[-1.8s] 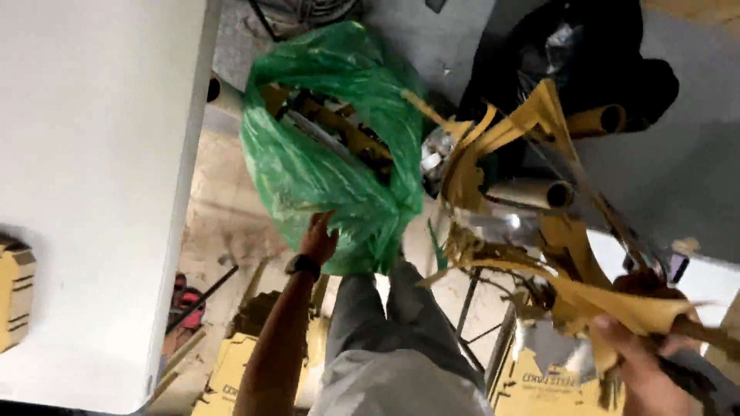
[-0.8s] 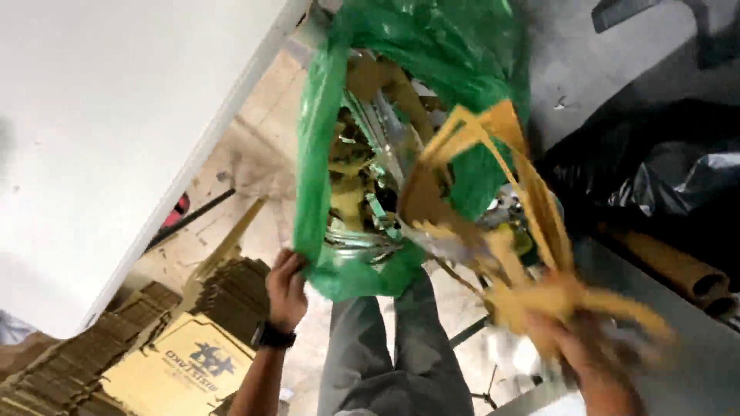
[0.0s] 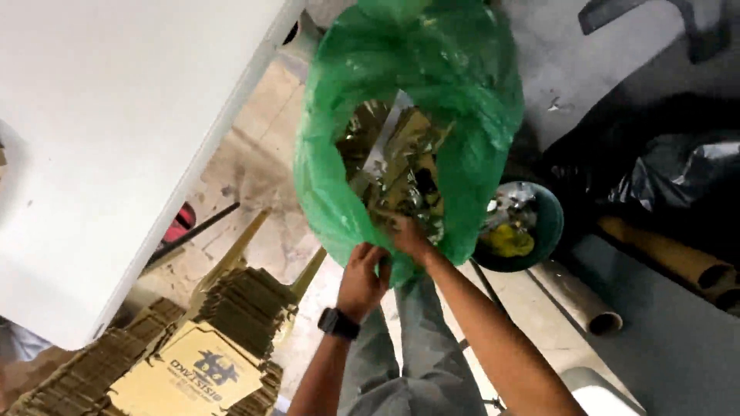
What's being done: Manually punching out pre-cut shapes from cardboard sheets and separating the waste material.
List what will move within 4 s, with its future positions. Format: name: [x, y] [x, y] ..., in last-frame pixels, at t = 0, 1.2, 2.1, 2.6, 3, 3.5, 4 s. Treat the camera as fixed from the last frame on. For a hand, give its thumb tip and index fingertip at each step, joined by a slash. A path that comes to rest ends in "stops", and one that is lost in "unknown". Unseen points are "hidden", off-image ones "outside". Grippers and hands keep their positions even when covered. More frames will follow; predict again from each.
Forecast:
green plastic trash bag: [405, 139] [388, 144] stops
left hand: [383, 265]/[387, 259] [347, 273]/[360, 236] outside outside outside outside outside
right hand: [382, 221]/[375, 207] outside outside outside outside outside outside

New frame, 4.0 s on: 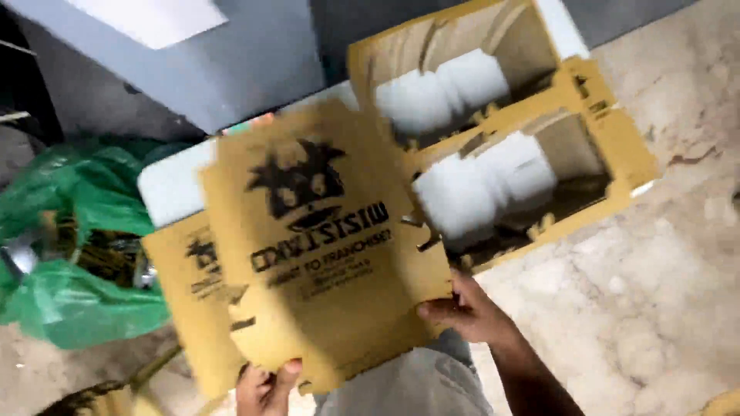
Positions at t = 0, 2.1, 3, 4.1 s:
die-cut printed cardboard box blanks: [324, 248] [616, 106] hidden hidden
cardboard sheet with two printed logos: [197, 295] [197, 295] [233, 283] [200, 323]
left hand: [295, 362]/[283, 344] [372, 403]/[365, 394] [227, 376]/[219, 369] [198, 356]/[206, 351]
right hand: [423, 308]/[410, 266] [596, 169]/[595, 166] [385, 296]/[405, 275] [364, 285]/[382, 269]

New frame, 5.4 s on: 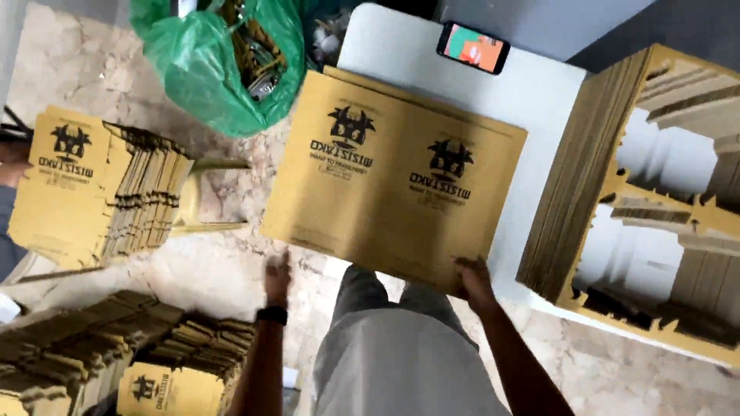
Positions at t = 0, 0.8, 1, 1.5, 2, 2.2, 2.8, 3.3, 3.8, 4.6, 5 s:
cardboard sheet with two printed logos: [391, 183] [386, 180] [386, 180] [381, 170] [387, 167] [387, 179] [383, 180] [397, 175] [402, 171] [388, 172] [382, 172]
left hand: [290, 250]/[285, 255] [396, 266]/[393, 270] [395, 264]/[392, 270] [400, 258]/[397, 272] [399, 264]/[399, 276] [394, 269]/[390, 283] [426, 289]/[464, 241] [428, 293]/[459, 242] [427, 284]/[461, 242] [413, 268]/[455, 240] [416, 264]/[456, 233]
right hand: [441, 249]/[472, 249] [414, 273]/[413, 229] [404, 274]/[399, 218] [407, 262]/[400, 211] [408, 259]/[400, 213] [451, 274]/[460, 269] [441, 297]/[417, 299] [432, 294]/[415, 296] [434, 294]/[417, 299] [419, 286]/[413, 301] [410, 302]/[414, 300]

